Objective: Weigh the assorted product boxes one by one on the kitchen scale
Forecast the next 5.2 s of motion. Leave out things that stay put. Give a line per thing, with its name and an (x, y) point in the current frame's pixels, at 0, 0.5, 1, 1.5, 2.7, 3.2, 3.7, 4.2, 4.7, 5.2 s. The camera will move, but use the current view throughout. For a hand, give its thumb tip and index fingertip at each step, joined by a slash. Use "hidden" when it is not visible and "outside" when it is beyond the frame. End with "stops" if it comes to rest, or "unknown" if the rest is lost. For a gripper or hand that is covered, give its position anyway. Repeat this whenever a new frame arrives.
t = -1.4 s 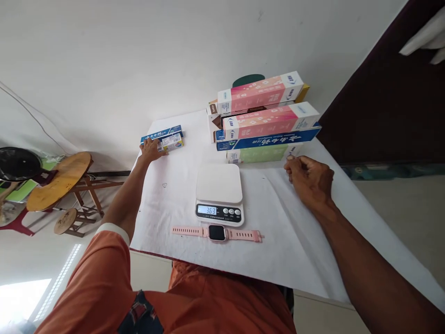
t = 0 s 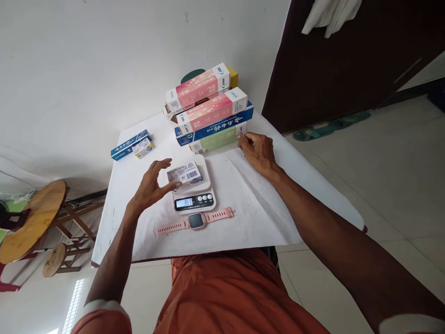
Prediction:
small white and blue box: (184, 175) (179, 181) (219, 149) (239, 136) (245, 133) stops
small yellow and white box: (143, 148) (143, 148) (143, 148) (143, 148) (145, 163) (181, 175) (187, 171) (224, 141) stops
left hand: (180, 182)/(173, 161) (155, 181)/(157, 174) (155, 182)/(157, 176) (160, 183)/(160, 177) (147, 167)/(141, 160) (184, 187)/(178, 167) (192, 180)/(193, 165) (232, 143)/(224, 129) (231, 149)/(216, 130) (141, 148)/(131, 136)
right hand: (240, 138)/(242, 150) (180, 188)/(174, 175) (214, 156)/(227, 143) (228, 142)/(251, 134) (226, 163)/(233, 171) (227, 162)/(239, 172) (237, 154)/(246, 164) (252, 143)/(261, 155) (247, 148)/(255, 160) (242, 150)/(254, 162)

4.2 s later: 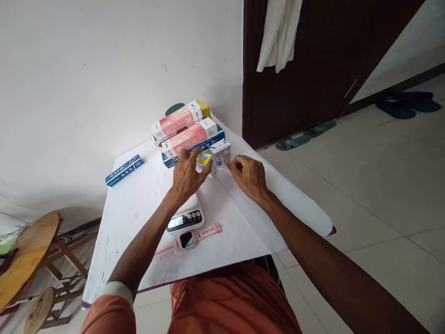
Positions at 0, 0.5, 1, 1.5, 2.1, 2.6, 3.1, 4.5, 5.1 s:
blue toothpaste box: (124, 170) (124, 170) (128, 171) (129, 182) (171, 194) (180, 194) (188, 181) (202, 149) (202, 149)
pink toothpaste box: (177, 122) (177, 122) (177, 122) (177, 122) (177, 122) (177, 122) (177, 122) (179, 119) (159, 130)
left hand: (210, 163)/(203, 152) (212, 168)/(198, 153) (135, 173)/(125, 162) (132, 184)/(127, 179) (166, 208)/(164, 190) (174, 203)/(169, 178) (180, 193)/(175, 180) (189, 127)/(174, 111) (163, 143)/(152, 130)
right hand: (228, 161)/(236, 171) (224, 167)/(233, 176) (220, 168)/(232, 178) (222, 169)/(230, 177) (222, 170)/(232, 177) (225, 167)/(234, 175) (233, 158)/(240, 168) (225, 162)/(231, 154) (229, 160)/(232, 159)

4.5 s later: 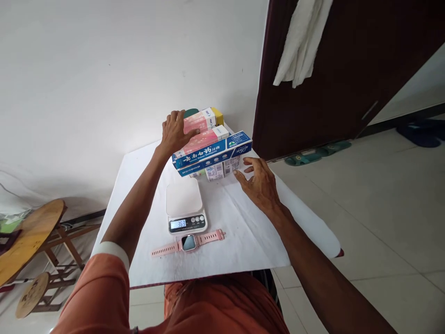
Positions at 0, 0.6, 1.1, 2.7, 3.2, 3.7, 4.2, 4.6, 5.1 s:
blue toothpaste box: (212, 154) (212, 154) (212, 154) (212, 154) (216, 153) (215, 152) (188, 187) (178, 200) (168, 205)
pink toothpaste box: (193, 123) (173, 132) (178, 204) (134, 170) (130, 170) stops
left hand: (202, 132)/(189, 115) (176, 144)/(166, 131) (179, 213)/(176, 199) (138, 173)/(134, 167) (206, 165)/(199, 152) (219, 162)/(210, 151) (179, 199)/(175, 182) (173, 209)/(170, 192) (170, 211)/(168, 196)
right hand: (234, 170)/(240, 163) (238, 169)/(241, 168) (238, 176)/(241, 173) (237, 175)/(238, 175) (238, 174)/(238, 175) (239, 173)/(239, 175) (242, 172)/(244, 175) (239, 176)/(240, 177) (237, 180)/(239, 179)

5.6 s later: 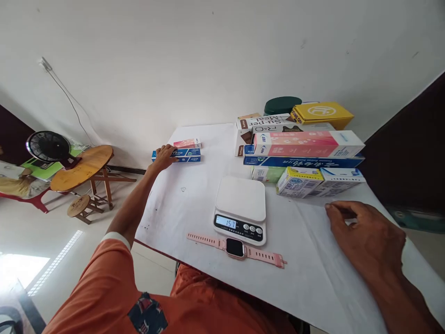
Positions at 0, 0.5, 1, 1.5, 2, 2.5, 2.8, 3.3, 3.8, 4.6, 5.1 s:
blue toothpaste box: (177, 155) (181, 150) (186, 147) stops
pink toothpaste box: (306, 145) (306, 145) (306, 145) (307, 139) (265, 166) (247, 197) (242, 195) (189, 130) stops
blue toothpaste box: (302, 161) (302, 161) (302, 161) (302, 161) (302, 161) (302, 161) (302, 161) (302, 161) (302, 161) (308, 149) (303, 151)
left hand: (177, 160)/(179, 151) (181, 155)/(180, 146) (227, 130)/(226, 116) (302, 148)/(299, 132) (263, 179)/(256, 159) (240, 208)/(245, 183) (230, 202)/(233, 186) (186, 134)/(186, 127) (186, 138)/(185, 129) (284, 159)/(276, 142) (283, 159)/(272, 148)
right hand: (328, 208)/(332, 209) (333, 206)/(333, 208) (341, 204)/(338, 207) (351, 202)/(345, 206) (351, 203)/(348, 207) (346, 205)/(345, 209) (342, 207)/(342, 208) (345, 204)/(341, 206) (345, 204)/(343, 206) (363, 202)/(356, 206) (361, 204)/(356, 207)

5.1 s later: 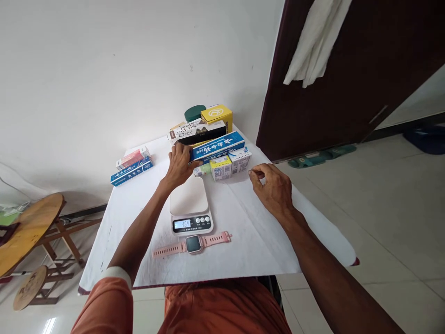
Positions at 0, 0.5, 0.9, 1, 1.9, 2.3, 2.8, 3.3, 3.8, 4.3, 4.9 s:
small yellow and white box: (221, 168) (221, 168) (221, 168) (221, 168) (221, 168) (221, 168) (224, 165) (222, 164) (181, 181) (178, 188) (128, 179)
blue toothpaste box: (211, 148) (190, 192) (190, 199) (190, 199) (128, 166) stops
left hand: (202, 158)/(194, 152) (176, 203)/(172, 191) (177, 212)/(170, 186) (177, 211)/(170, 183) (129, 172)/(127, 163) (152, 167)/(147, 155) (232, 169)/(228, 157) (222, 168)/(222, 157) (185, 178)/(183, 169) (185, 195)/(180, 172) (127, 181)/(124, 174)
right hand: (252, 172)/(252, 175) (251, 174)/(251, 177) (250, 175)/(252, 178) (250, 175)/(251, 178) (246, 179)/(249, 179) (247, 177)/(248, 179) (255, 170)/(254, 174) (255, 170)/(255, 174) (252, 173)/(251, 177) (249, 176)/(251, 178) (247, 178)/(249, 178)

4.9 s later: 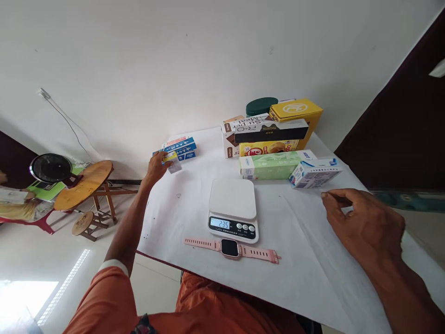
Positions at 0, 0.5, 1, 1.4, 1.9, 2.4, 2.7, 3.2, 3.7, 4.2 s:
small white and blue box: (315, 173) (315, 173) (315, 173) (321, 170) (261, 178) (238, 189) (238, 188) (181, 158) (179, 157) (185, 155)
left hand: (170, 164)/(169, 156) (164, 164)/(162, 153) (194, 150)/(186, 132) (325, 176)/(316, 159) (262, 176)/(258, 166) (240, 193)/(237, 174) (240, 188)/(238, 173) (182, 153)/(184, 147) (178, 154)/(179, 149) (213, 149)/(215, 140)
right hand: (325, 198)/(328, 199) (321, 198)/(325, 200) (324, 197)/(320, 205) (325, 198)/(319, 201) (320, 201)/(318, 208) (318, 201)/(318, 210) (318, 203)/(319, 211) (317, 204)/(325, 214) (316, 204)/(326, 214) (319, 201)/(318, 210)

